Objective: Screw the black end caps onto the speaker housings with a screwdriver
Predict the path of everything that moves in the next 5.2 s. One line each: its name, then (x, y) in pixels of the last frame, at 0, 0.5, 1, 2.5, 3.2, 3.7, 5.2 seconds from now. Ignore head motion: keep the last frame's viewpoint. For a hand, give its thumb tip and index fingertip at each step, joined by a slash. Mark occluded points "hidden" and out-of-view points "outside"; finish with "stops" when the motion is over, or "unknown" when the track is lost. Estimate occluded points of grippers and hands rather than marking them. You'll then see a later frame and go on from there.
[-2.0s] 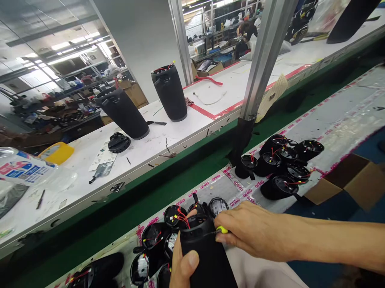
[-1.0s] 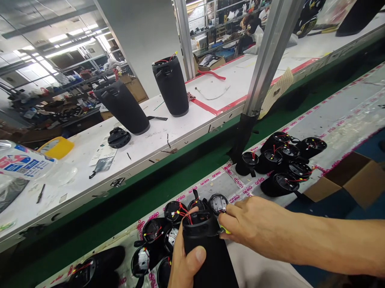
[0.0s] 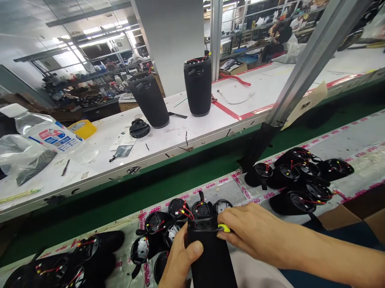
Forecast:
left hand: (200, 243)/(205, 219) (207, 245)/(197, 205) (207, 242)/(200, 207) (218, 235)/(199, 209) (218, 236)/(199, 209) (217, 237)/(197, 209) (217, 239)/(197, 210)

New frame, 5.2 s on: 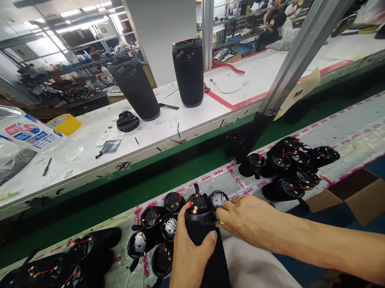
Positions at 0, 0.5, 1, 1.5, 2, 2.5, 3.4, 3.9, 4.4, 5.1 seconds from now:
yellow and black screwdriver: (221, 221) (221, 210) (217, 220) (218, 222) stops
left hand: (210, 229)/(191, 203) (202, 226)/(195, 203) (208, 226)/(191, 204) (207, 227)/(190, 205) (208, 228)/(189, 207) (208, 228)/(189, 208) (203, 224)/(186, 204) (207, 225)/(188, 203) (209, 227)/(189, 204) (210, 225)/(192, 204)

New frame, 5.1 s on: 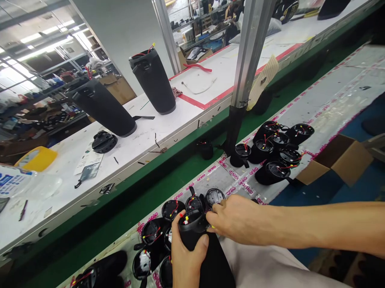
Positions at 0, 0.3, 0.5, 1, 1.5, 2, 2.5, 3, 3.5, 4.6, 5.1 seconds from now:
yellow and black screwdriver: (212, 226) (213, 223) (214, 227) (214, 223) (215, 225) (215, 228) (214, 214) (208, 222) (207, 224) (215, 228) (213, 233)
black cylindrical speaker housing: (206, 253) (206, 252) (206, 254) (206, 255) (206, 256) (206, 256) (206, 254) (202, 254) (201, 256) (199, 259) (198, 264)
left hand: (204, 231)/(186, 212) (203, 233)/(187, 210) (203, 231)/(187, 211) (203, 231)/(186, 211) (204, 231)/(186, 211) (205, 234)/(187, 213) (196, 231)/(184, 210) (189, 233)/(183, 214) (191, 231)/(174, 218) (203, 242)/(184, 214) (201, 242)/(183, 216)
right hand: (212, 229)/(218, 225) (210, 225)/(217, 219) (211, 228)/(217, 222) (211, 226)/(217, 220) (212, 226)/(218, 220) (213, 228)/(219, 224) (208, 220)/(214, 219) (207, 226)/(214, 228) (207, 228)/(212, 230) (213, 229)/(218, 229) (218, 228)/(216, 232)

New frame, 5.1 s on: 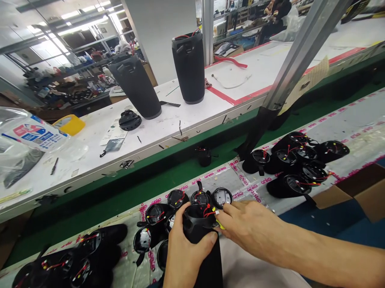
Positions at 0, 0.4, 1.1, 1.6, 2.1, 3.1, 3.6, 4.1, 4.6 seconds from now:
yellow and black screwdriver: (221, 226) (219, 226) (217, 224) (219, 218) (219, 220) (220, 219) (220, 220) (218, 220) (236, 223)
black cylindrical speaker housing: (204, 250) (205, 249) (204, 250) (205, 248) (205, 248) (205, 250) (205, 250) (204, 249) (193, 248)
left hand: (210, 230)/(193, 203) (209, 226)/(189, 204) (210, 226)/(190, 204) (210, 223)/(195, 203) (210, 223)/(192, 203) (211, 224)/(191, 203) (210, 224)/(190, 203) (209, 223)/(189, 204) (199, 255)/(174, 218)
right hand: (226, 222)/(225, 226) (235, 222)/(225, 223) (233, 220)/(228, 228) (218, 218)/(223, 220) (230, 219)/(225, 224) (221, 219)/(223, 222) (226, 218)/(225, 223) (229, 221)/(226, 226) (229, 223)/(226, 223)

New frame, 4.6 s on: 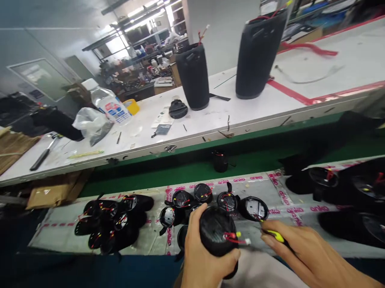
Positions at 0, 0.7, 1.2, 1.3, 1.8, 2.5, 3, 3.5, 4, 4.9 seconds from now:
yellow and black screwdriver: (276, 236) (225, 165) (213, 165) (214, 163) (264, 174) (258, 207) (257, 224) (259, 231) (261, 217) (267, 213)
black cylindrical speaker housing: (219, 240) (148, 202) (158, 203) (156, 205) (159, 203) stops
black cylindrical speaker housing: (221, 161) (221, 161) (211, 162) (211, 161) (224, 197) (230, 229) (233, 236) (234, 241) (238, 239) (234, 240)
left hand: (225, 248)/(203, 207) (151, 197)/(138, 193) (160, 196)/(156, 195) (156, 196)/(154, 195) (183, 185)/(183, 175) (227, 220)/(221, 190) (235, 227)/(223, 193) (243, 231)/(222, 195) (248, 228)/(219, 193) (229, 219)/(226, 200)
right hand: (268, 233)/(261, 231) (224, 166)/(222, 165) (216, 165)/(216, 164) (218, 164)/(216, 164) (247, 185)/(252, 184) (261, 217)/(253, 210) (271, 225)/(268, 234) (283, 240)/(272, 240) (255, 224)/(247, 209) (264, 219)/(256, 209)

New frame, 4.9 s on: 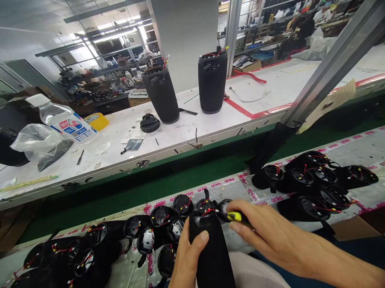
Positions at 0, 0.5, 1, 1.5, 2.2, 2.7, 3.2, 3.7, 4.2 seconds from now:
yellow and black screwdriver: (235, 217) (225, 233) (228, 235) (229, 237) (227, 226) (228, 231) (224, 235) (217, 235) (220, 236)
black cylindrical speaker housing: (212, 251) (211, 257) (211, 260) (212, 258) (213, 252) (213, 254) (210, 255) (208, 255) (212, 257)
left hand: (205, 230)/(203, 211) (212, 240)/(204, 212) (216, 240)/(202, 216) (218, 240)/(202, 216) (211, 233)/(199, 212) (217, 232)/(196, 208) (211, 231)/(191, 211) (203, 228)/(187, 212) (207, 230)/(191, 212)
right hand: (233, 223)/(227, 215) (225, 234)/(230, 236) (230, 233)/(233, 235) (237, 236)/(240, 242) (223, 233)/(230, 228) (226, 235)/(234, 232) (239, 239)/(232, 239) (233, 239)/(226, 242) (232, 239)/(229, 243)

